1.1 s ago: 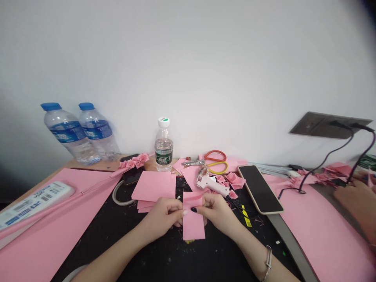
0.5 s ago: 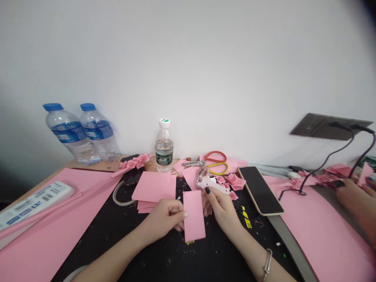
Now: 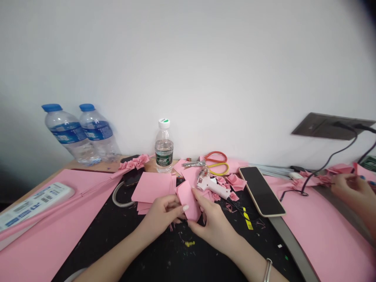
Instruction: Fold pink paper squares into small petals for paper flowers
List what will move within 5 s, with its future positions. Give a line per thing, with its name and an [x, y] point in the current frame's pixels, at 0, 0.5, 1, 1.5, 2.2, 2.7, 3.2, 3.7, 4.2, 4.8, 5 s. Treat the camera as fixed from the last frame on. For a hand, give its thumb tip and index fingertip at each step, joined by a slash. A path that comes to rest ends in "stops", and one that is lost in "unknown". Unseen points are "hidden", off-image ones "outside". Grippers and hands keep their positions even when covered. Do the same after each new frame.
pink paper square: [189, 201] [186, 198] [191, 199] [192, 199] [193, 190] [186, 205] [185, 200] [190, 189] [190, 188] [191, 211] [192, 216]
left hand: [188, 207]/[186, 210] [187, 204]/[185, 202] [184, 198]/[184, 192] [177, 199]/[182, 193] [180, 193]/[180, 200] [189, 209]/[189, 210] [181, 196]/[182, 189] [171, 191]/[176, 193] [182, 195]/[179, 201] [193, 208]/[189, 222] [194, 219]/[190, 223]
right hand: [192, 221]/[192, 188] [194, 216]/[190, 186] [200, 199]/[198, 200] [209, 196]/[204, 192] [209, 188]/[208, 204] [203, 195]/[201, 197] [197, 201]/[196, 201] [213, 193]/[205, 191] [203, 193]/[208, 201] [198, 204]/[200, 213] [202, 202]/[202, 216]

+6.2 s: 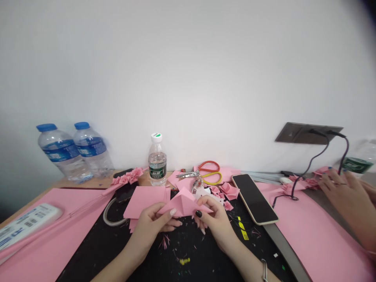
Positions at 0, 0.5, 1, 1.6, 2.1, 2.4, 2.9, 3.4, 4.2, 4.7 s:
pink paper square: [184, 204] [183, 209] [183, 206] [181, 213] [182, 214] [184, 221] [186, 220] [185, 217] [189, 213] [187, 210]
left hand: [177, 210]/[173, 212] [177, 210]/[179, 233] [178, 215]/[176, 236] [174, 217]/[172, 242] [174, 215]/[169, 246] [180, 221]/[174, 246] [184, 221]/[178, 246] [184, 220]/[183, 239] [186, 216]/[183, 234] unknown
right hand: [196, 211]/[198, 209] [191, 214]/[192, 207] [196, 210]/[194, 217] [194, 217]/[192, 237] [192, 218]/[190, 238] [192, 220]/[197, 242] [191, 222]/[191, 239] [193, 219]/[186, 231] [191, 220]/[187, 231] [189, 218]/[185, 229]

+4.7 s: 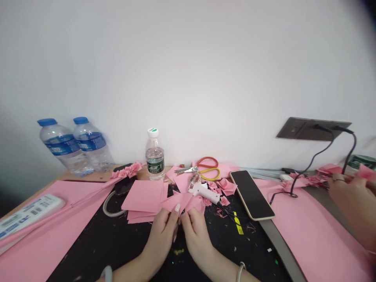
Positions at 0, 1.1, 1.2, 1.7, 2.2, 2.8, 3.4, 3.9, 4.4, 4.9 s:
pink paper square: [183, 204] [178, 206] [178, 205] [179, 207] [180, 207] [181, 205] [185, 206] [186, 208] [184, 211] [182, 215]
right hand: [184, 211]/[181, 221] [187, 203]/[191, 211] [187, 202]/[191, 212] [189, 201]/[193, 213] [185, 203]/[191, 212] [183, 206]/[186, 209] [187, 201]/[190, 209] [187, 202]/[191, 211] [181, 208]/[182, 211] unknown

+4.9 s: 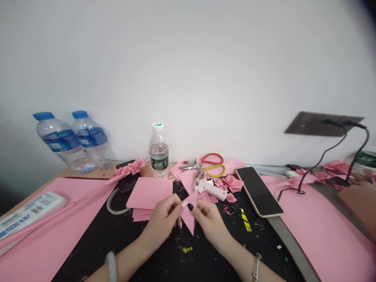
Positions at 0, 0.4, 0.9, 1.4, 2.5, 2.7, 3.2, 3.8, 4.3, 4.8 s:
pink paper square: [190, 212] [188, 210] [181, 208] [183, 217] [184, 225] [185, 228] stops
left hand: [186, 202]/[182, 213] [186, 199]/[181, 208] [182, 202]/[186, 209] [186, 215]/[184, 226] [185, 231]/[189, 221] [185, 234]/[190, 224] [188, 230]/[191, 224] [187, 231]/[189, 224] [187, 230]/[188, 223] [186, 236]/[189, 223]

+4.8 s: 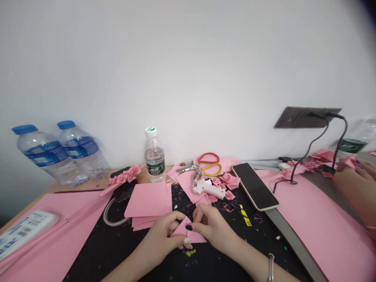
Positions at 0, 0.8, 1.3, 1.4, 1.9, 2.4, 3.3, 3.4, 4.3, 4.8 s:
pink paper square: [187, 232] [188, 234] [189, 241] [187, 237] [186, 226] [185, 217] [185, 223] stops
left hand: [188, 239]/[191, 226] [189, 241]/[188, 225] [186, 250]/[186, 228] [186, 244]/[184, 224] [187, 229]/[178, 212] [185, 222]/[183, 210] [185, 220]/[188, 226] stops
right hand: [188, 225]/[199, 226] [188, 225]/[199, 230] [190, 227]/[202, 237] [191, 222]/[202, 233] [189, 222]/[191, 237] [191, 219]/[195, 222] [198, 219]/[191, 222] [196, 225]/[186, 224] [197, 225]/[185, 225] [199, 217]/[198, 212]

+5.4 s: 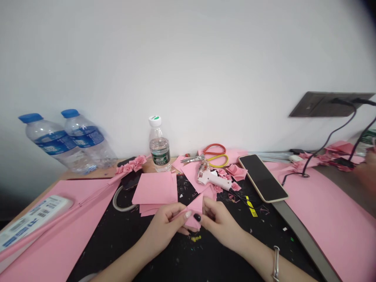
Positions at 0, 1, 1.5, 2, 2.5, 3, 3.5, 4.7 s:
pink paper square: [193, 213] [191, 214] [191, 216] [193, 218] [194, 222] [193, 216] [195, 223] [187, 210]
left hand: [193, 212]/[196, 220] [188, 207]/[184, 216] [189, 209]/[185, 219] [190, 211]/[185, 222] [193, 215]/[191, 223] [192, 212]/[189, 222] [193, 214]/[192, 222] [195, 213]/[189, 196]

